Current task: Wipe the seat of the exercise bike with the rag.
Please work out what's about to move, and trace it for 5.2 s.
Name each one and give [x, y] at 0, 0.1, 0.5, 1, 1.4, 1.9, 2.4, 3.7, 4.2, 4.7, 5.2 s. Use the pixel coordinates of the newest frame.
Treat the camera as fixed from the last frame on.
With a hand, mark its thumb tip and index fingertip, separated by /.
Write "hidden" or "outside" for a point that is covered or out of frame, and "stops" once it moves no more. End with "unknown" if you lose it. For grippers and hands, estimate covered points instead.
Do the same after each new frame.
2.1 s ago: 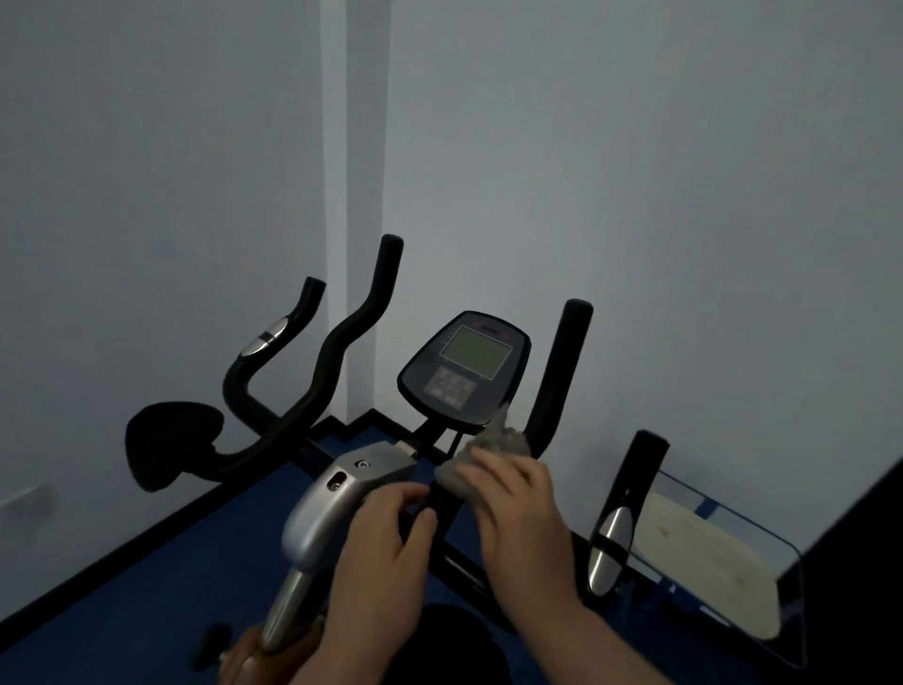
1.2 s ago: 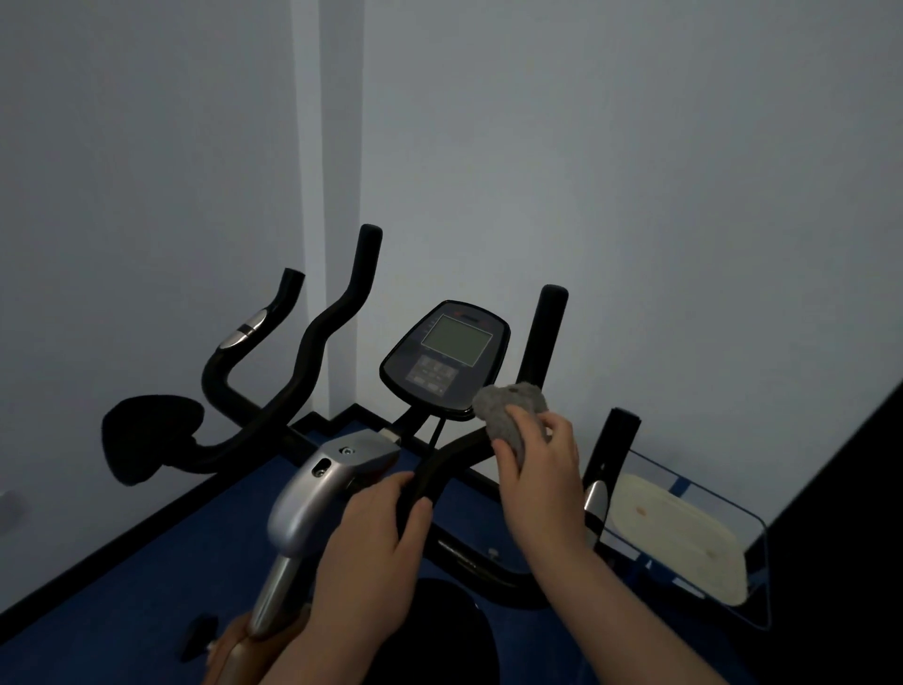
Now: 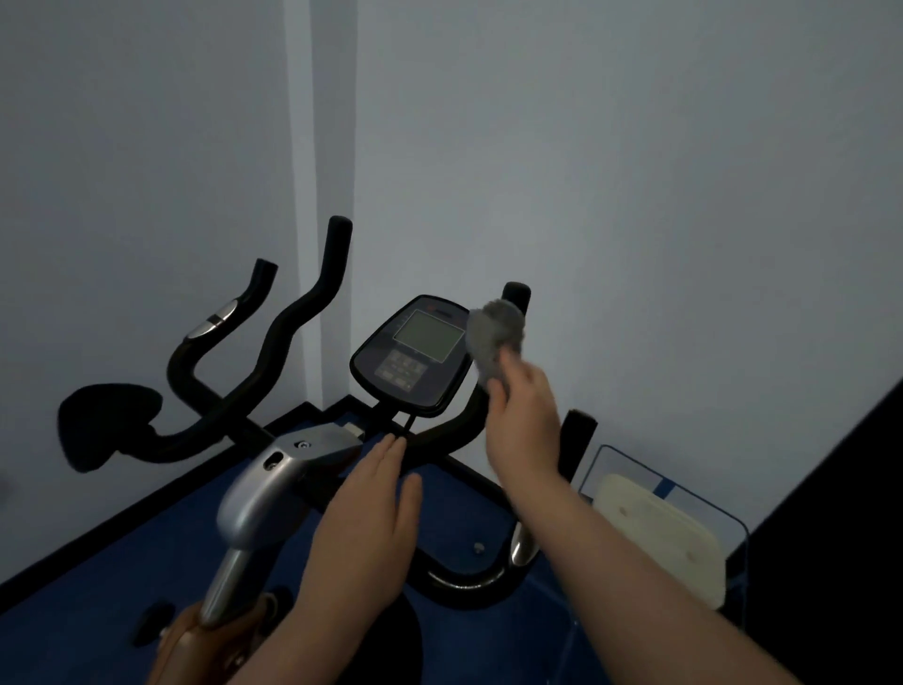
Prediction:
grey rag: [495, 335] [467, 393] [445, 425] [343, 492] [393, 455] [361, 496] [374, 549] [559, 462] [575, 430] [547, 471] [521, 535]
left hand: [413, 472]/[400, 427] [392, 470]/[390, 431] [348, 548]/[346, 524] [299, 565]/[326, 543] [287, 570]/[323, 558] [276, 592]/[259, 559] [337, 575]/[316, 536] [444, 526]/[452, 516] [440, 526]/[448, 517] [418, 516]/[432, 512] [419, 524]/[426, 510]
right hand: [493, 377]/[500, 336] [470, 421]/[469, 383] [435, 440]/[436, 405] [346, 505]/[329, 480] [388, 473]/[377, 447] [360, 533]/[336, 506] [400, 544]/[355, 529] [551, 464]/[601, 423] [563, 443]/[551, 414] [530, 498]/[549, 443] [455, 587]/[441, 571]

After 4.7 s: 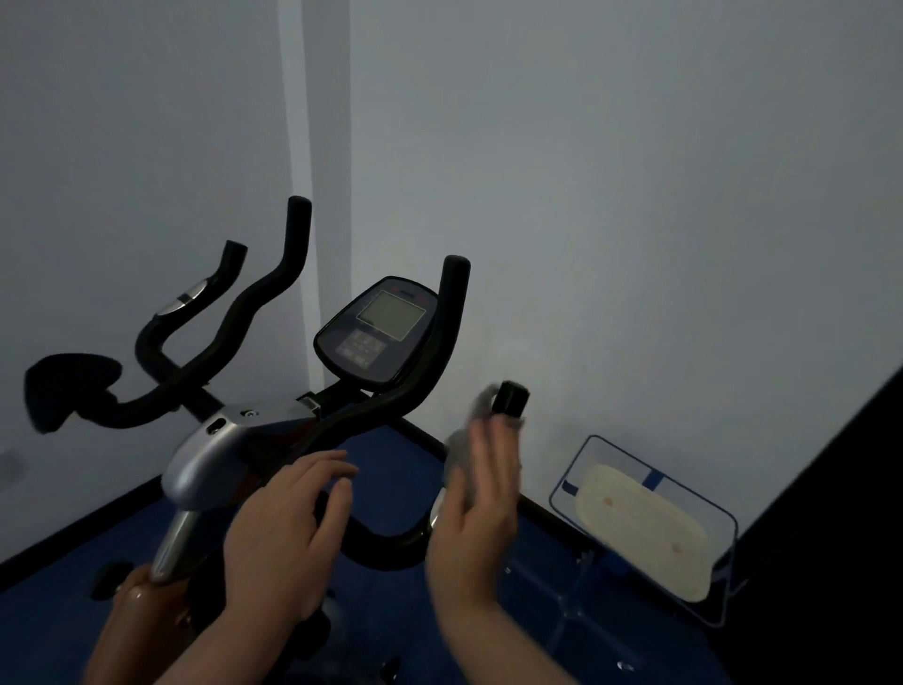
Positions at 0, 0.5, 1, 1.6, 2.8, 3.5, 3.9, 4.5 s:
grey rag: [471, 438] [441, 499] [331, 497] [332, 504] [267, 465] [319, 515] [339, 533] [457, 537]
left hand: [341, 477]/[357, 476] [330, 481]/[347, 472] [241, 511]/[241, 501] [227, 514]/[247, 521] [212, 521]/[234, 509] [285, 460]/[304, 473] [310, 461]/[320, 498] [459, 500]/[440, 490]
right hand: [455, 465]/[472, 410] [367, 544]/[359, 530] [314, 504]/[340, 480] [321, 523]/[343, 509] [257, 476]/[260, 468] [341, 518]/[369, 466] [430, 534]/[382, 491] [418, 446]/[407, 460]

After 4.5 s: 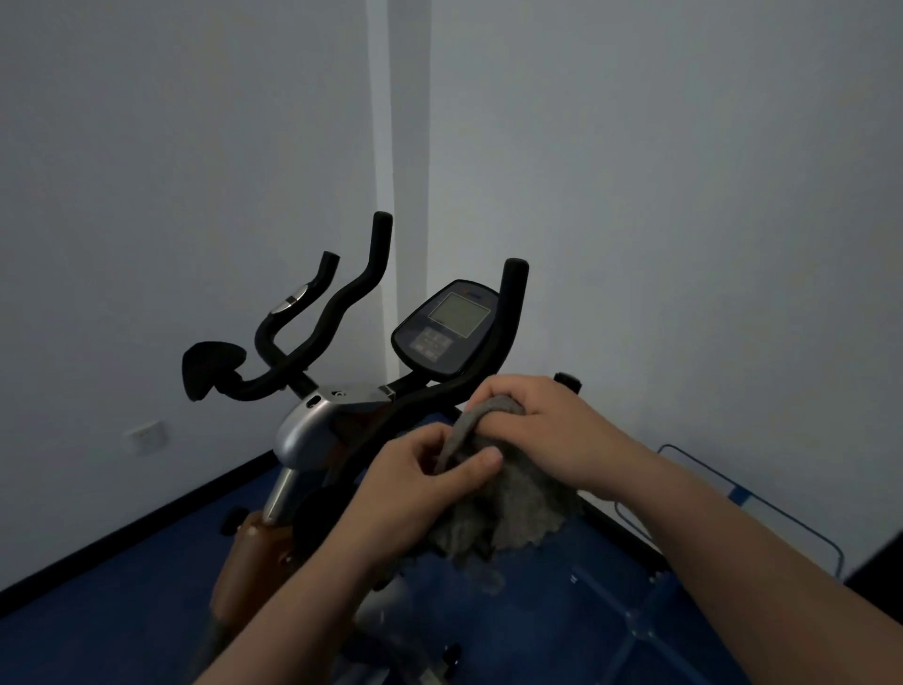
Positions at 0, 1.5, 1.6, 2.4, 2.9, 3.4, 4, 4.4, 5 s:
grey rag: [501, 491] outside outside outside outside outside outside outside outside
left hand: [501, 457]/[490, 455] outside outside outside outside outside outside outside outside
right hand: [471, 415]/[462, 426] outside outside outside outside outside outside outside outside

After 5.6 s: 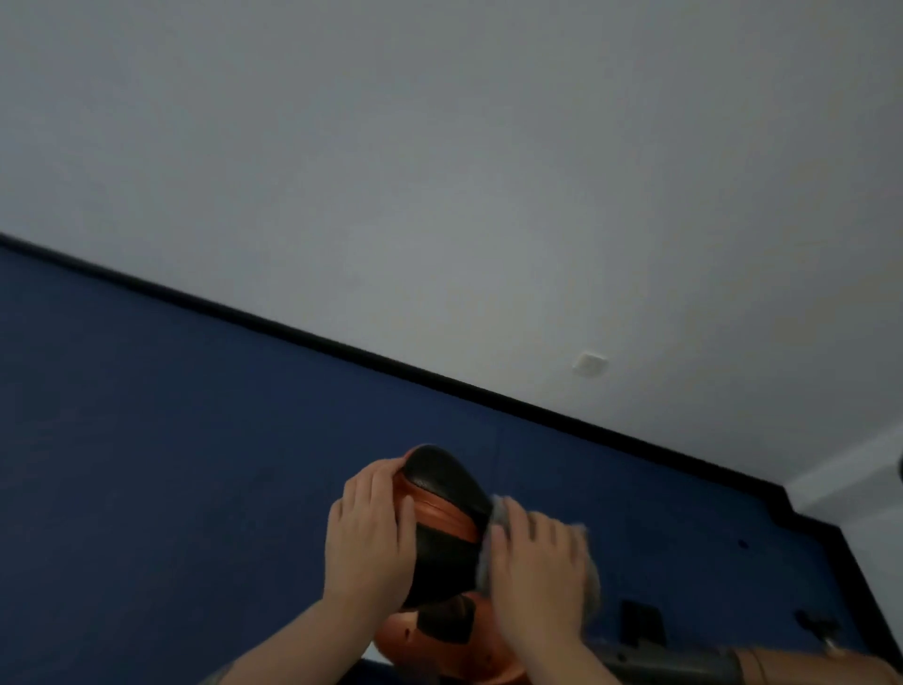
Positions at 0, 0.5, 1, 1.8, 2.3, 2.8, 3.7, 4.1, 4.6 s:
grey rag: [531, 551] [462, 492] [404, 472] [515, 545] [505, 541] [514, 540] [449, 553] [472, 544] [491, 564]
left hand: [406, 499]/[409, 468] [389, 504]/[388, 486] [388, 522]/[375, 502] [425, 464]/[417, 434] [426, 482]/[423, 440] [429, 501]/[454, 451] [412, 495]/[460, 468] stops
right hand: [492, 526]/[500, 496] [453, 456]/[441, 445] [391, 458]/[382, 467] [510, 519]/[489, 485] [507, 532]/[499, 495] [490, 544]/[509, 506] [429, 532]/[496, 545] [437, 520]/[485, 497] [493, 547]/[536, 599]

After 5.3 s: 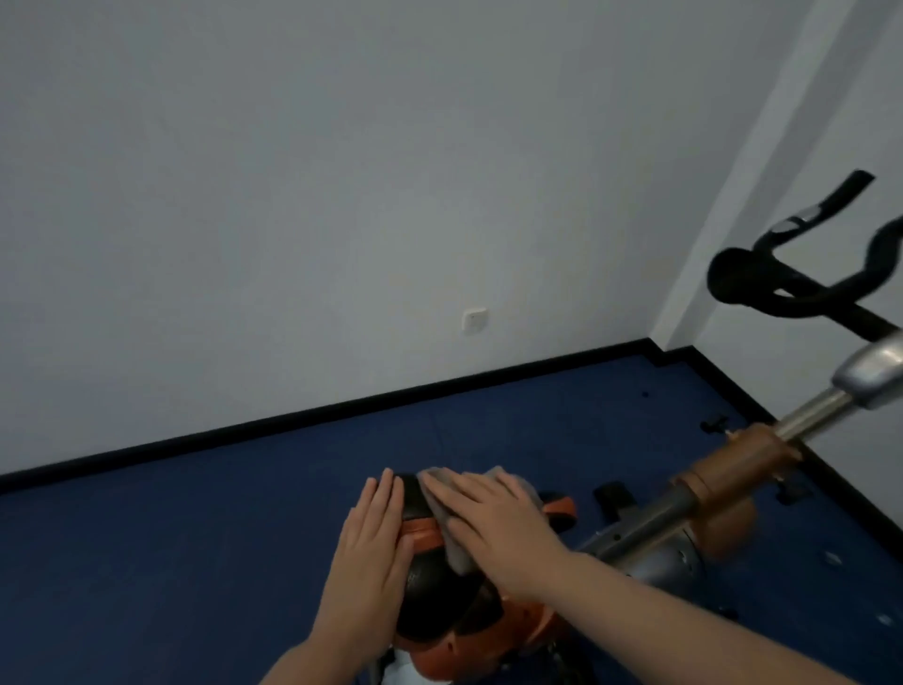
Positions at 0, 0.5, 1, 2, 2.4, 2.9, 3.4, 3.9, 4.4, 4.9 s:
grey rag: [466, 511] [464, 505] [463, 516] [382, 519] [372, 522] [386, 526] [390, 520] [414, 512] [426, 504] [513, 504]
left hand: [405, 521]/[391, 470] [388, 530]/[350, 491] [380, 542]/[355, 509] [381, 573]/[352, 545] [383, 574]/[362, 543] [388, 577]/[370, 544] [384, 576]/[370, 548] [350, 519]/[376, 522] [357, 515]/[377, 511] [412, 511]/[394, 462]
right hand: [449, 513]/[426, 468] [437, 518]/[421, 466] [457, 517]/[428, 463] [354, 503]/[351, 505] [347, 507]/[344, 507] [346, 524]/[347, 518] [391, 541]/[353, 530] [417, 535]/[379, 505] [423, 514]/[392, 480] [505, 504]/[480, 474]

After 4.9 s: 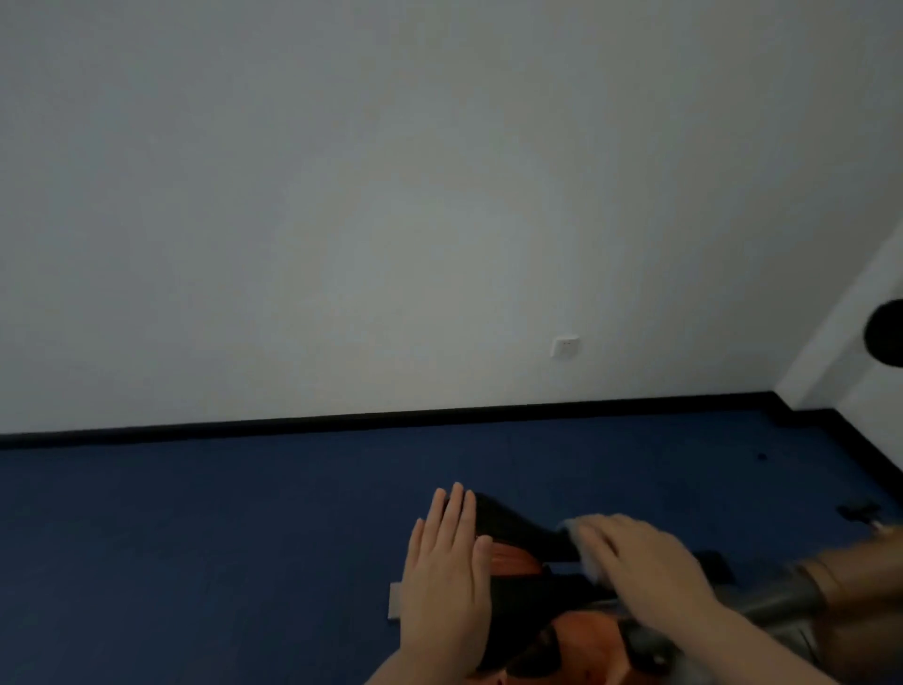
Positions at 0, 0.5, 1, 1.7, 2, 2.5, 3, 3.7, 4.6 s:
grey rag: [588, 551] [585, 540] [571, 556] [540, 551] [514, 578] [522, 567] [549, 541] [520, 560] [524, 558]
left hand: [481, 533]/[469, 481] [485, 543]/[486, 489] [463, 547]/[492, 502] [461, 553]/[495, 505] [466, 561]/[495, 506] [481, 528]/[496, 489] [489, 537]/[493, 488] [484, 547]/[497, 494] [483, 547]/[496, 493]
right hand: [579, 549]/[555, 510] [579, 544]/[590, 500] [534, 542]/[569, 502] [511, 559]/[543, 513] [469, 598]/[495, 537] [490, 579]/[507, 524] [534, 548]/[556, 499] [495, 578]/[518, 519] [506, 573]/[524, 517]

